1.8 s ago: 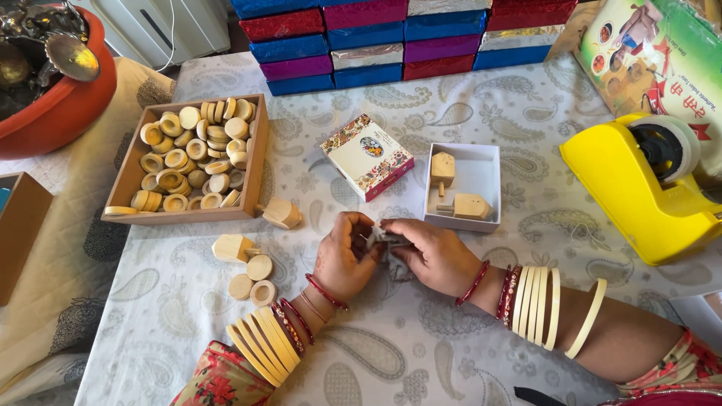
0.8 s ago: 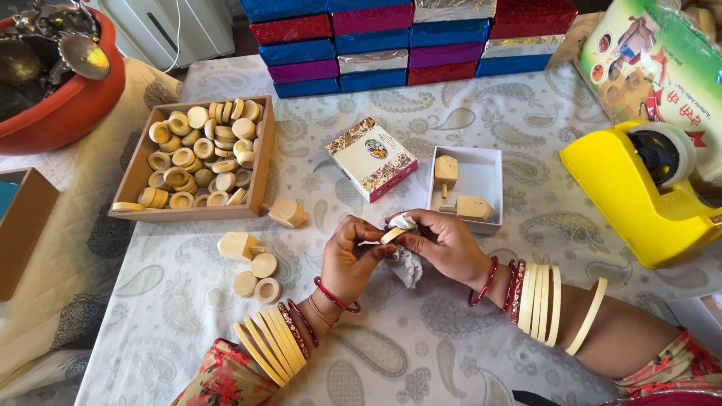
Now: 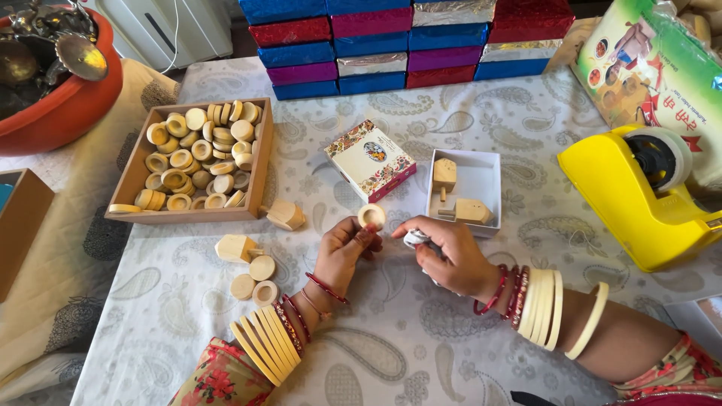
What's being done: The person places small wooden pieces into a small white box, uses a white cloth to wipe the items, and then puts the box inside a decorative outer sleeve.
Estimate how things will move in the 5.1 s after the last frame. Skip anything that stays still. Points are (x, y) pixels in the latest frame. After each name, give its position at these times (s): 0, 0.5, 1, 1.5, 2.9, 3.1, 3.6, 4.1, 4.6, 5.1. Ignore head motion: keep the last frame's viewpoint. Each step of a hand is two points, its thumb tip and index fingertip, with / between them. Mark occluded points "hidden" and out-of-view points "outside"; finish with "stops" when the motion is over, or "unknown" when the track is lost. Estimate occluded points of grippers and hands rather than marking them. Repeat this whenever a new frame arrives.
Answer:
white cloth: (417, 239) (470, 180) (487, 166) (415, 259) (380, 275) (388, 240) (388, 255) (387, 270) (374, 262) (385, 260)
round wooden disc: (371, 217) (446, 188) (478, 178) (487, 177) stops
round wooden disc: (262, 267) (262, 267) (262, 267) (262, 267) (355, 249) (379, 268) hidden hidden hidden hidden
left hand: (369, 229)/(376, 232) (395, 259)/(393, 247) (397, 262)/(395, 250) (381, 249)/(381, 240) (355, 259)/(349, 246) (381, 286)/(372, 247) (374, 286)/(385, 234) (371, 283)/(381, 247) (377, 286)/(379, 248) (379, 280)/(381, 246)
right hand: (413, 247)/(397, 232) (447, 192)/(451, 180) (480, 172)/(483, 166) (404, 269)/(401, 256) (406, 286)/(385, 276) (410, 253)/(392, 234) (390, 286)/(363, 272) (396, 276)/(384, 267) (402, 278)/(383, 268) (400, 273)/(393, 258)

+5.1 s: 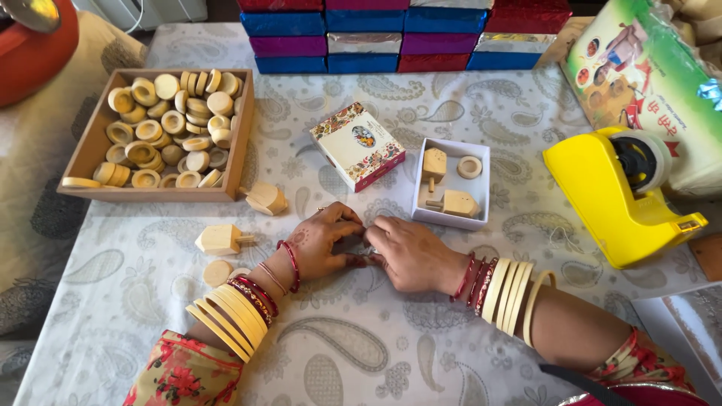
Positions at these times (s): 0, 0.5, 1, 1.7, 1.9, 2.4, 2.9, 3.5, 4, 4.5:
white cloth: (368, 245) (357, 245) (358, 245) (359, 246) (360, 245) (371, 232) (377, 240) (383, 248) hidden hidden
left hand: (360, 264)/(364, 231) (358, 271)/(361, 230) (357, 269)/(368, 232) (362, 268)/(354, 227) (362, 267)/(357, 227) (364, 269)/(366, 220) (362, 272)/(369, 229) (358, 257)/(364, 241) (363, 263)/(364, 216) (367, 267)/(371, 229)
right hand: (382, 257)/(375, 243) (387, 264)/(364, 254) (376, 271)/(373, 263) (376, 269)/(365, 242) (387, 265)/(372, 257) (380, 240)/(380, 230) (384, 274)/(373, 267) (383, 249)/(386, 242) (383, 260)/(358, 249) (391, 259)/(379, 256)

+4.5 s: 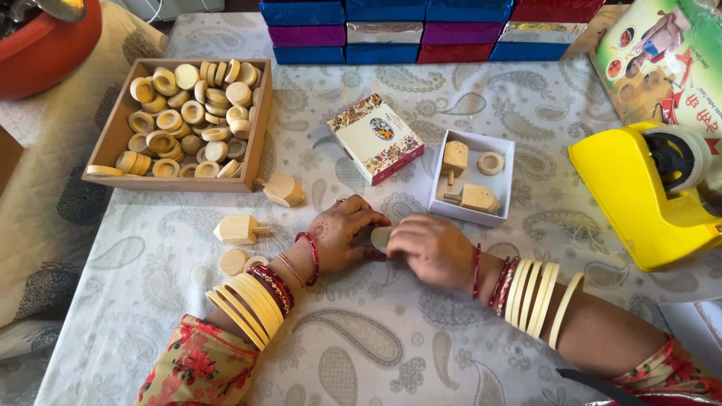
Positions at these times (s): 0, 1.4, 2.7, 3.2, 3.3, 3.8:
white cloth: hidden (405, 251) (426, 245) stops
round wooden disc: (382, 238) (374, 217) (487, 163) (488, 156) stops
left hand: (380, 260)/(385, 222) (370, 223)/(370, 216) (381, 240)/(366, 235) (379, 241)/(367, 236) (380, 242)/(367, 236) (373, 230)/(368, 221)
right hand: (405, 253)/(393, 250) (398, 254)/(397, 239) (501, 170)/(482, 174) (508, 159)/(488, 157) (511, 158)/(489, 156) (452, 207)/(442, 192)

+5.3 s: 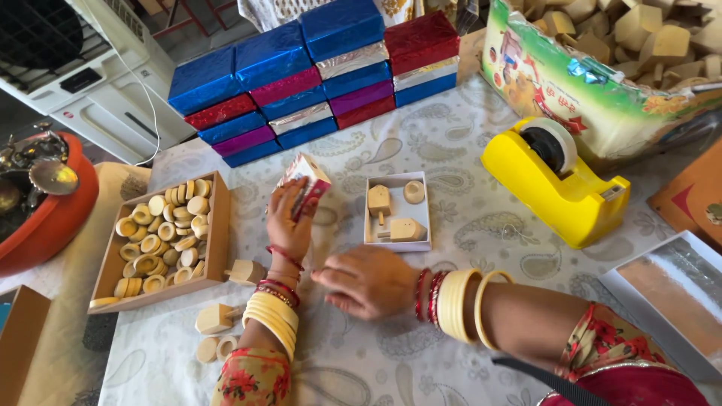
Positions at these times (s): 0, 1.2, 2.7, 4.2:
white cloth: (381, 290) (381, 290) (399, 227) (400, 212)
decorative floral box sleeve: (305, 184) (400, 212) (371, 230) (380, 233)
small white box: (397, 211) hidden (383, 258) hidden
left hand: (318, 205)/(311, 183) (409, 252)/(380, 197) (356, 276)/(335, 199) (358, 284)/(344, 206)
right hand: (333, 299)/(321, 278) (412, 175)/(410, 172) (402, 228)/(391, 225) (390, 219)/(386, 219)

